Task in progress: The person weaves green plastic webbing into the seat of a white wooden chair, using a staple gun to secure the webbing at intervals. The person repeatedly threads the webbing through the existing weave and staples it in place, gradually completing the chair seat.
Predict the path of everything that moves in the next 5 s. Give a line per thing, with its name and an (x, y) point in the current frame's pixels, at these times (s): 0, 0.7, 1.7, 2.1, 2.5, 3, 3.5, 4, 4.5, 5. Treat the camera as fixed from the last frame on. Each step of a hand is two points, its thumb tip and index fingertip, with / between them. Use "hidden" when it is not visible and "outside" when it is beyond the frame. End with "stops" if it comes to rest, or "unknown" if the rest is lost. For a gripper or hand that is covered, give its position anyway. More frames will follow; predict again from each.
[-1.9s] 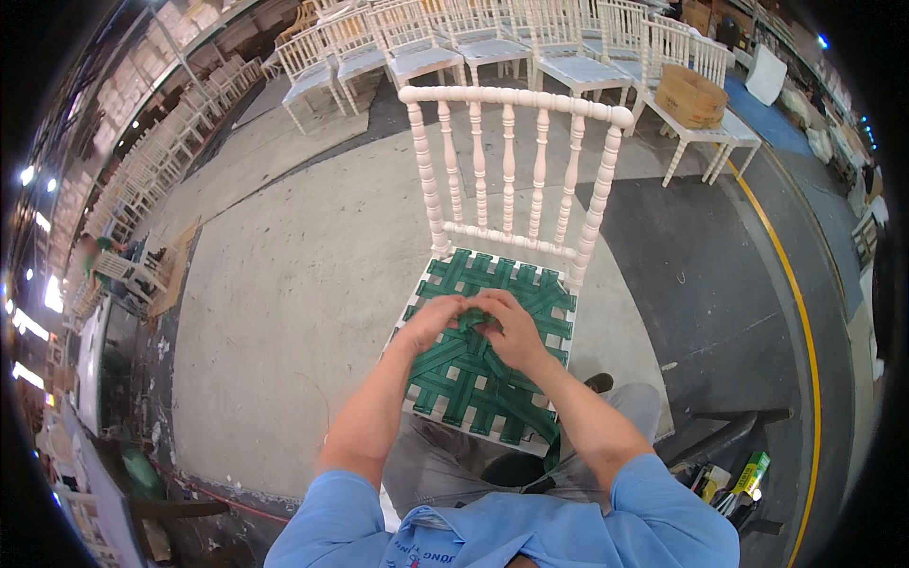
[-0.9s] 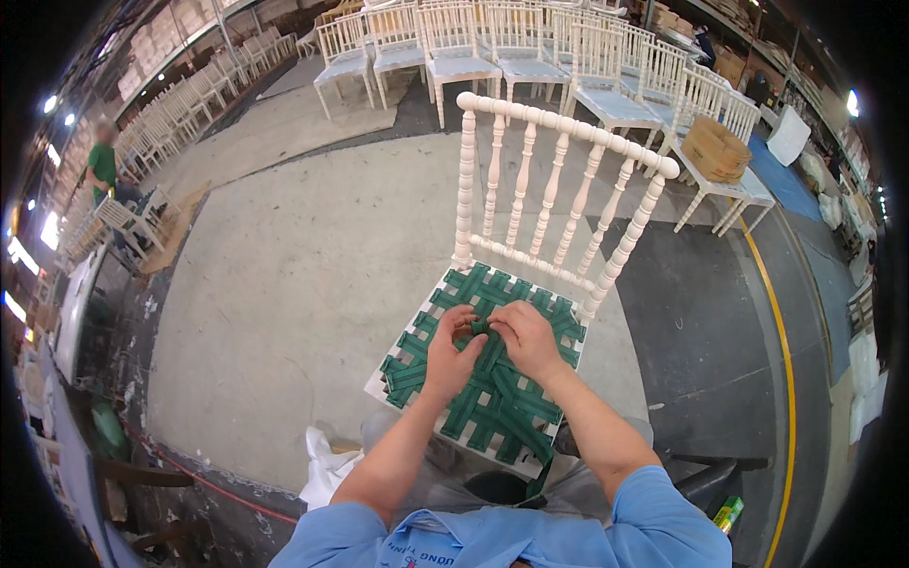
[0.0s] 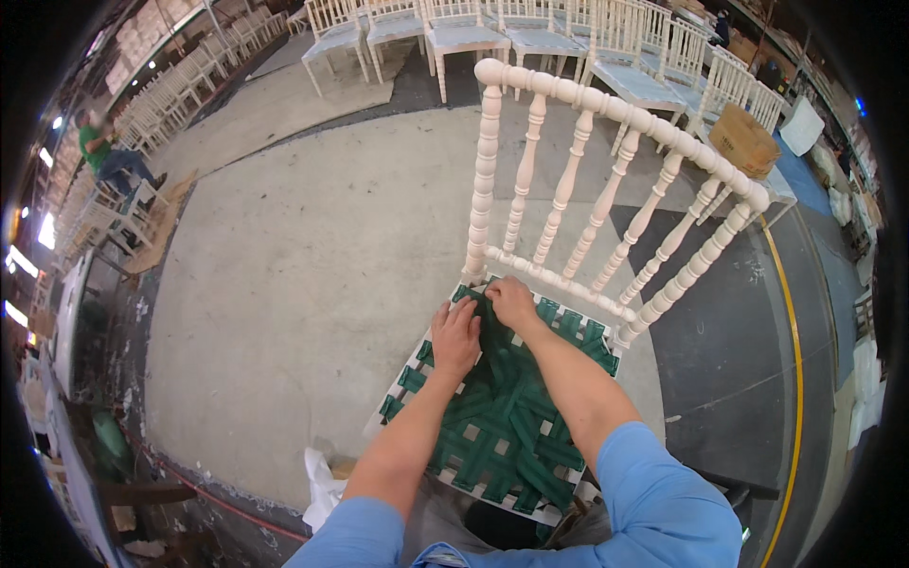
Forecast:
green webbing strap: (508, 398) (495, 391) (518, 414) (522, 415) (512, 412) (515, 404) (519, 408) (514, 388) (506, 414) (514, 412)
yellow pneumatic staple gun: hidden hidden (719, 513) (528, 321) (484, 299) (485, 297) (494, 324) (525, 331) (516, 312) (500, 301)
right hand: (487, 291)/(488, 292) (548, 339)/(547, 331) (706, 510)/(724, 486) (530, 302)/(536, 301) (481, 284)/(490, 288) (480, 285)/(489, 292) (488, 300)/(496, 300) (506, 308)/(513, 300) (498, 304)/(506, 306) (488, 284)/(496, 289)

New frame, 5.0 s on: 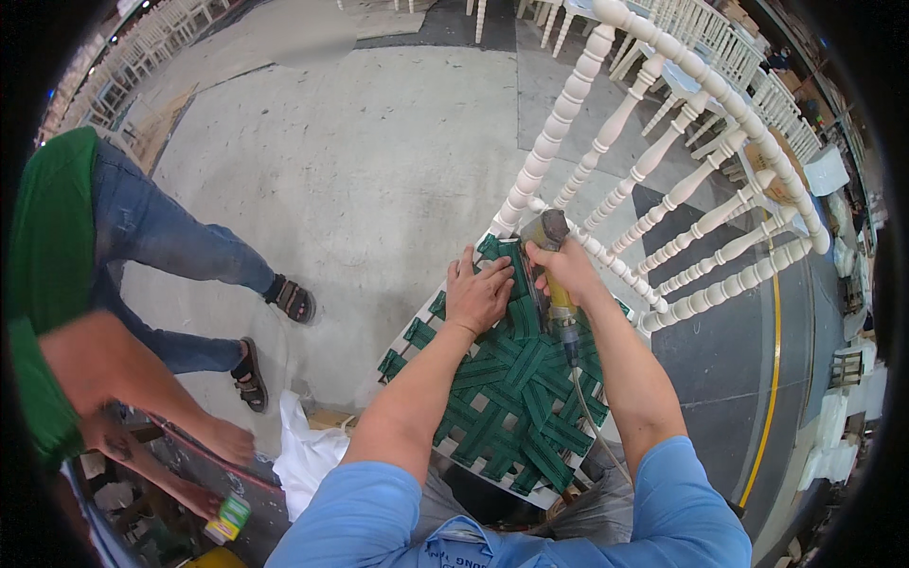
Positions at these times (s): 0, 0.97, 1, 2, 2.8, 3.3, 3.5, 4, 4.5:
white wooden chair with green woven seat: (547, 310) (547, 310) (547, 310) (547, 310) (572, 292) (571, 308) (579, 331) (591, 338) (591, 338)
green webbing strap: (528, 390) (529, 393) (529, 393) (535, 406) (546, 428) (546, 428) (546, 428) (547, 424) (542, 456)
yellow pneumatic staple gun: (554, 273) (543, 275) (543, 276) (661, 434) (673, 555) (662, 562) stops
left hand: (510, 281)/(511, 267) (510, 285)/(511, 276) (511, 285)/(511, 277) (512, 280)/(511, 273) (464, 420)/(446, 420) (475, 398)/(477, 391) (484, 412)/(477, 411) (545, 390)/(540, 395) (544, 487)/(557, 501)
right hand: (527, 245)/(532, 251) (518, 246)/(525, 253) (518, 246)/(525, 255) (670, 370)/(670, 386) (687, 543)/(676, 541) (678, 512)/(684, 505) (580, 457)/(598, 434) (512, 491)/(509, 481) (534, 396)/(517, 413)

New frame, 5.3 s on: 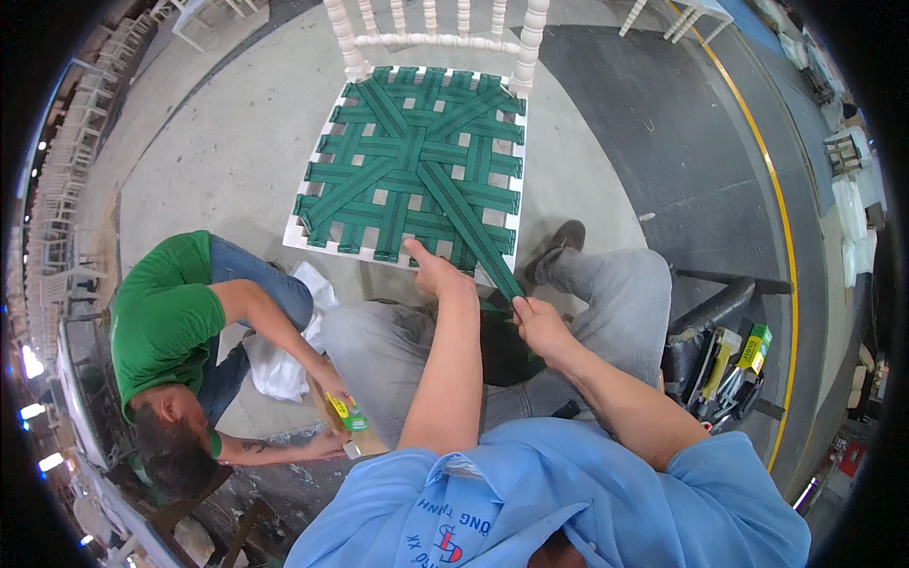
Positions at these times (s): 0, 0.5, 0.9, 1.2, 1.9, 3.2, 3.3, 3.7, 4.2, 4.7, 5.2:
green webbing strap: (466, 224) (476, 225) (475, 241) (484, 226) (453, 233) (492, 214) (492, 214) (452, 194) (461, 204) stops
green and yellow staple box: (754, 349) (754, 349) (754, 349) (754, 349) (755, 353) (744, 162) (668, 152) (498, 211) (479, 329) (437, 386) (382, 444)
left hand: (405, 239)/(433, 246) (461, 255)/(470, 266) (526, 280)/(508, 306) (524, 283)/(513, 300) (503, 282)/(480, 304) (528, 276)/(520, 286) (530, 270)/(522, 281) (529, 267)/(518, 275) (461, 379)/(442, 345) (434, 438)/(425, 411) (382, 463)/(389, 454)
right hand: (516, 295)/(516, 320) (512, 288)/(517, 299) (510, 299)/(511, 302) (525, 299)/(527, 292) (754, 356)/(774, 353) (756, 169)/(752, 161) (689, 154)/(674, 142) (519, 198)/(501, 208) (513, 343)/(491, 311) (438, 391)/(421, 358) (394, 416)/(373, 393)

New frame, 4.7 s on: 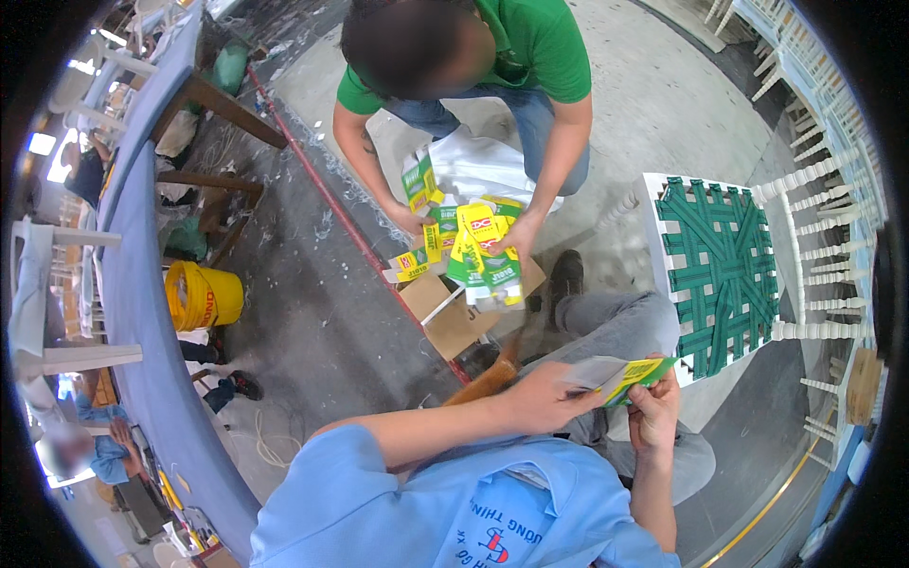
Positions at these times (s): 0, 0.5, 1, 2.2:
green and yellow staple box: (625, 378) (495, 333) (443, 301) (424, 260)
left hand: (594, 400)/(607, 378) (480, 342)/(486, 344) (435, 305)/(433, 303) (417, 276)/(390, 271)
right hand: (635, 384)/(648, 355) (579, 348)/(589, 319) (602, 333)/(608, 312) (597, 324)/(600, 309)

